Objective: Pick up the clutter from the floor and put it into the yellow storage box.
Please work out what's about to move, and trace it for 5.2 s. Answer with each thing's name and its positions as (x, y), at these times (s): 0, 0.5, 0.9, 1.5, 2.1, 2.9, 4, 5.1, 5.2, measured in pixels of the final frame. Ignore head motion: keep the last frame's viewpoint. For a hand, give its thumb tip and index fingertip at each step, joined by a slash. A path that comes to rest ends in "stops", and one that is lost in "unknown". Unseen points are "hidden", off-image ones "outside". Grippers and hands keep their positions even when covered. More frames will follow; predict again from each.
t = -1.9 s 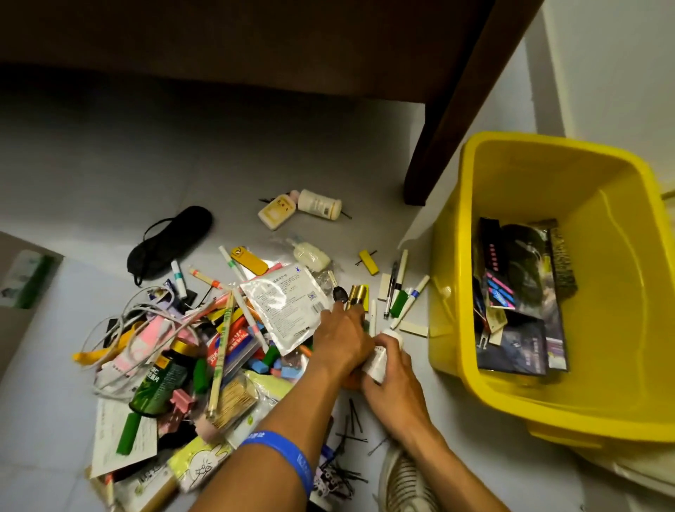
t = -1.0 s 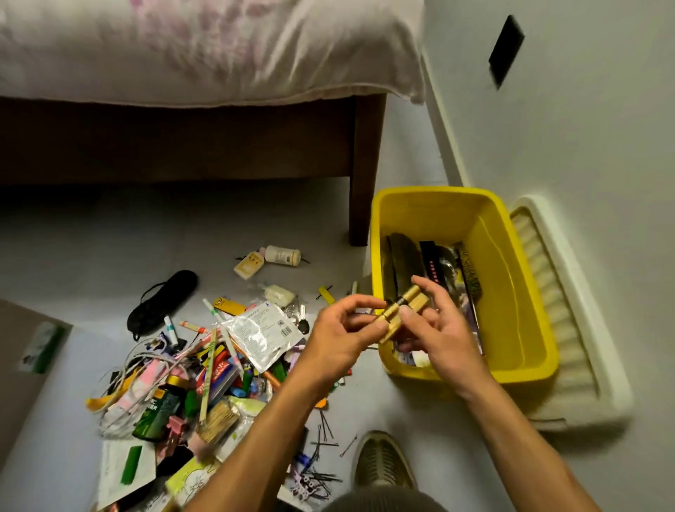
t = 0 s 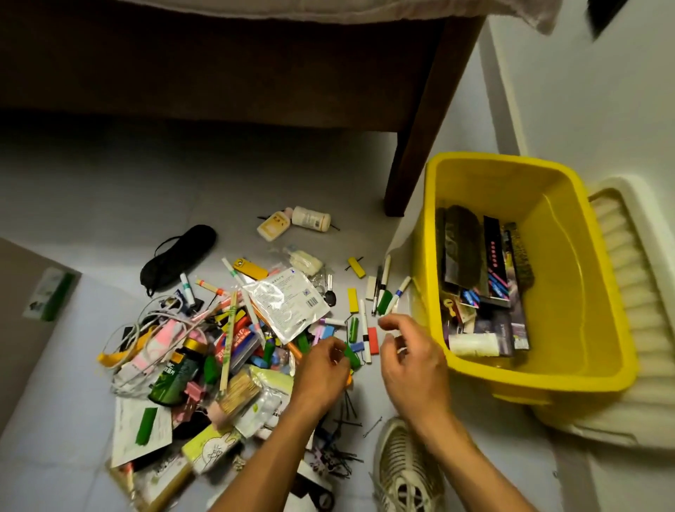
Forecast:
handful of colourful caps and markers: (361, 333) (361, 333) (361, 333) (344, 339) (345, 336) (358, 362) (382, 382) (490, 308) (484, 309)
left hand: (347, 354)/(349, 344) (356, 299)/(352, 295) (323, 306)/(329, 310) (347, 354)/(337, 346) (317, 333)/(313, 331) (310, 335)/(305, 330) (341, 344)/(334, 343) (498, 292)/(507, 286) (488, 287)/(496, 289)
right hand: (385, 336)/(375, 319) (381, 352)/(386, 312) (372, 336)/(374, 323) (356, 354)/(352, 347) (337, 336)/(355, 332) (357, 349)/(368, 351) (369, 376)/(381, 381) (521, 288)/(507, 293) (513, 291)/(503, 296)

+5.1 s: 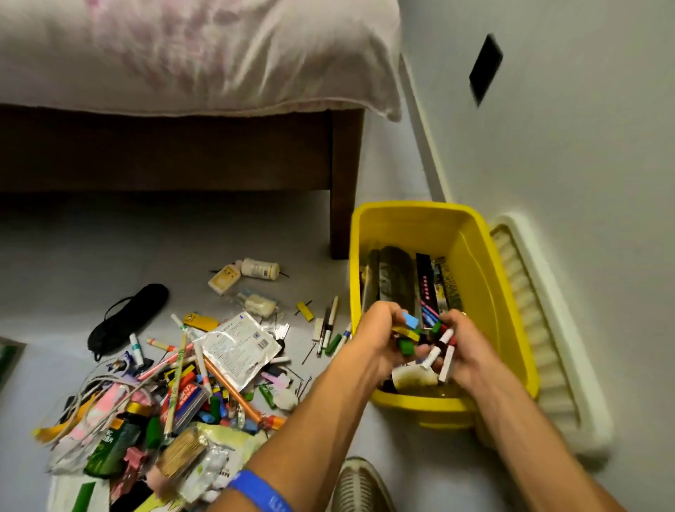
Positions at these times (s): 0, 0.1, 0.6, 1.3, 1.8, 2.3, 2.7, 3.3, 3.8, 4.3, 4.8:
handful of colourful caps and markers: (424, 338) (421, 340) (435, 321) stops
bunch of white markers: (331, 330) (331, 330) (331, 330) (331, 320) (301, 332) (291, 349) (318, 307) (369, 336) hidden hidden hidden
white foil packet: (239, 349) (239, 349) (239, 349) (239, 349) (239, 349) (239, 349) (239, 349) (239, 349) (244, 360) (245, 371) (261, 360)
bunch of orange and pink pencils: (195, 372) (195, 372) (195, 372) (195, 372) (195, 372) (195, 372) (195, 372) (195, 372) (210, 369) (210, 376) (168, 359)
left hand: (404, 325)/(413, 319) (398, 321)/(407, 322) (299, 341)/(309, 328) (311, 330)/(313, 300) (293, 344)/(289, 329) (281, 357)/(290, 342) (309, 309)/(321, 303) (288, 311)/(304, 313) (204, 365)/(168, 342) (219, 382)/(203, 345) (172, 356)/(162, 326)
right hand: (433, 319)/(420, 324) (429, 322)/(420, 327) (377, 326)/(374, 299) (318, 347)/(339, 319) (305, 350)/(314, 316) (285, 371)/(279, 345) (321, 318)/(315, 304) (374, 304)/(365, 296) (249, 372)/(263, 354) (232, 386)/(237, 363) (239, 385)/(239, 362)

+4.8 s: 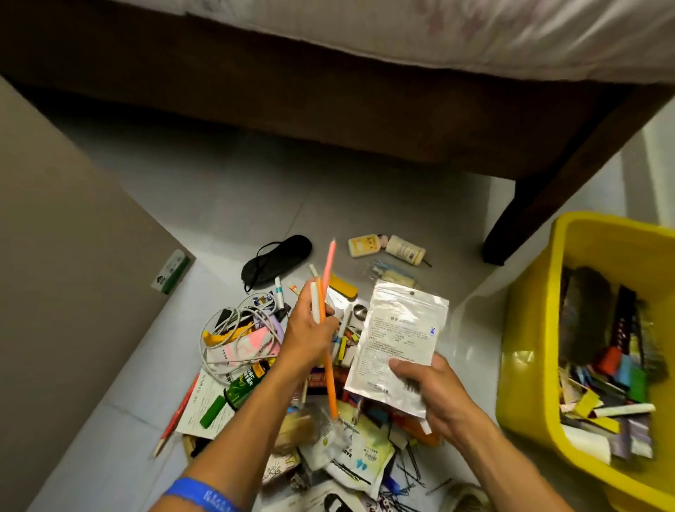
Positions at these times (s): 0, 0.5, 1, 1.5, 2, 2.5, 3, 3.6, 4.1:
white foil packet: (398, 346) (518, 344) (553, 327) (583, 348) (594, 349) stops
bunch of orange and pink pencils: (322, 317) (359, 269) (483, 209) (441, 270) (267, 273) (252, 343) (265, 304) (331, 274) (610, 329)
white charging cable: (238, 333) (238, 333) (281, 320) (323, 307) (374, 292) (376, 327) (342, 379) (364, 301) (657, 346)
left hand: (331, 317)/(328, 284) (379, 265)/(373, 223) (519, 199)/(524, 160) (469, 263)/(464, 240) (280, 253)/(285, 239) (266, 336)/(242, 317) (274, 324)/(270, 308) (349, 314)/(344, 297) outside
right hand: (389, 368)/(389, 344) (536, 393)/(532, 358) (578, 377)/(596, 353) (584, 354)/(625, 305) (394, 313)/(381, 340) (387, 316)/(375, 333) (380, 352)/(370, 372) (356, 358)/(406, 238) outside

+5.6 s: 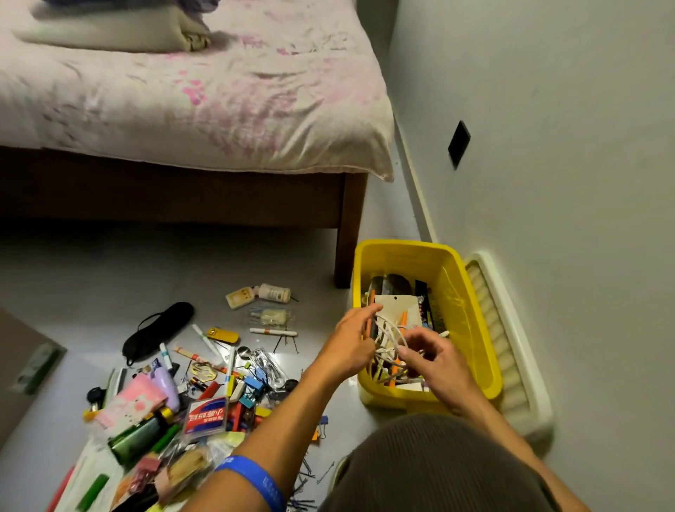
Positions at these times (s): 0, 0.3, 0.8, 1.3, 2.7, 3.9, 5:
white charging cable: (387, 340) (431, 288) (442, 316) (417, 346) stops
orange stick pack with small stationery: (294, 429) (294, 429) (294, 429) (294, 429) (269, 417) (407, 321) (377, 312)
left hand: (375, 337)/(382, 305) (361, 319)/(364, 330) (376, 315)/(383, 313) (265, 381)/(267, 367) (257, 395)/(265, 387) (426, 319)/(441, 313) (297, 373)/(299, 345)
right hand: (398, 349)/(398, 347) (470, 298)/(473, 289) (431, 339)/(437, 319) (329, 376)/(322, 365) (255, 411)/(262, 392) (426, 329)/(433, 311) (362, 361)/(367, 339)

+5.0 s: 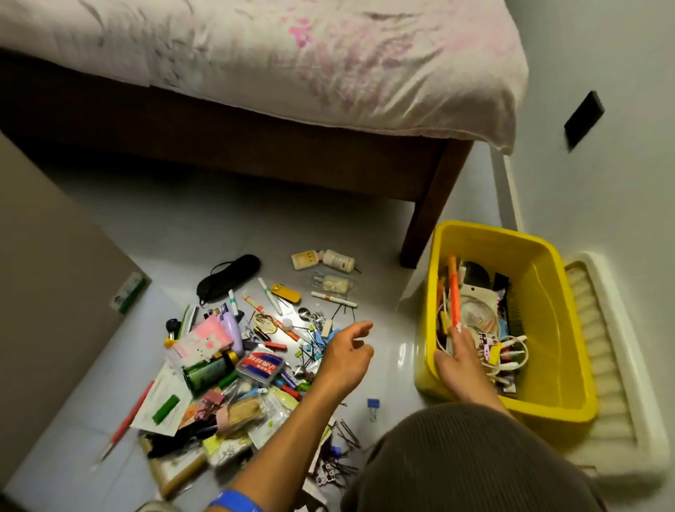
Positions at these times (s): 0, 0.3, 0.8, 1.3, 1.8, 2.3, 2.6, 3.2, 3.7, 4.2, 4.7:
handful of spoon and blue clips: (319, 333) (319, 333) (325, 336) (321, 337) (331, 318) (475, 285) (499, 337) (480, 345) (475, 347) (475, 347) hidden
red and blue plastic box: (260, 366) (260, 366) (260, 366) (260, 366) (260, 366) (260, 366) (260, 366) (260, 366) (260, 366) (269, 362) (294, 352)
left hand: (366, 346)/(370, 319) (326, 353)/(327, 330) (309, 342)/(296, 305) (310, 329)/(317, 324) (315, 313)/(320, 308) (480, 277)/(486, 269) (499, 310)/(506, 310) (482, 325)/(491, 317) (324, 357)/(330, 343) (275, 357)/(253, 341) (285, 353)/(288, 336)
right hand: (436, 350)/(442, 327) (401, 325)/(399, 302) (323, 350)/(344, 310) (312, 338)/(310, 326) (320, 320)/(316, 307) (483, 286)/(486, 266) (508, 324)/(511, 320) (492, 325)/(493, 308) (368, 344)/(360, 328) (302, 371)/(318, 355) (286, 367)/(286, 351)

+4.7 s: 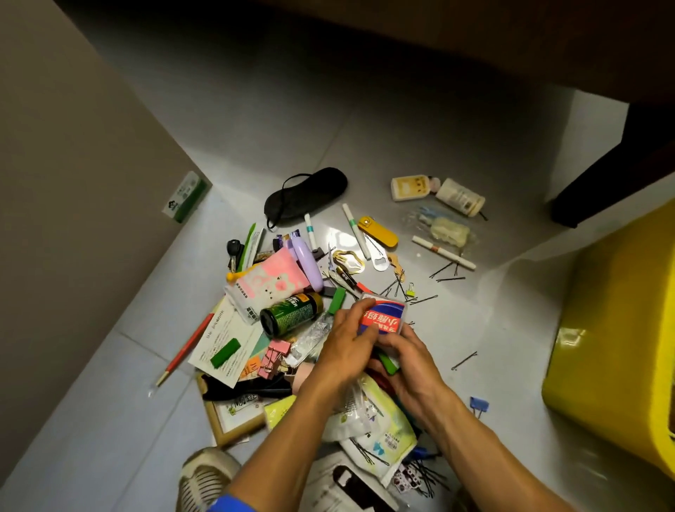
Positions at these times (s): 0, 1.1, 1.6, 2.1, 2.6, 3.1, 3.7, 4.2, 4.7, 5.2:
red and blue plastic box: (382, 317) outside outside outside outside outside outside outside outside hidden
small yellow-label bottle with pink cap: (411, 187) (411, 187) (411, 187) (411, 187) (411, 187) (424, 183) (415, 193) (429, 222) (421, 255) outside
white pill bottle: (461, 197) (461, 197) (461, 197) (461, 197) (461, 197) (461, 197) (452, 206) (447, 264) (453, 298) outside
plastic-wrapped cream bottle: (448, 231) (448, 231) (448, 231) (448, 231) (448, 231) (427, 246) (445, 205) (439, 258) (478, 299) outside
left hand: (374, 323)/(380, 299) outside outside (620, 319)/(603, 288) (412, 244)/(401, 219) (418, 208)/(423, 172) (406, 200)/(401, 186) (419, 225)/(421, 211) (438, 283)/(433, 276) outside
right hand: (374, 341)/(373, 317) outside outside outside (460, 243)/(467, 214) (437, 255)/(435, 230) (448, 217)/(461, 196) (433, 272)/(453, 252) (442, 320)/(443, 302) outside

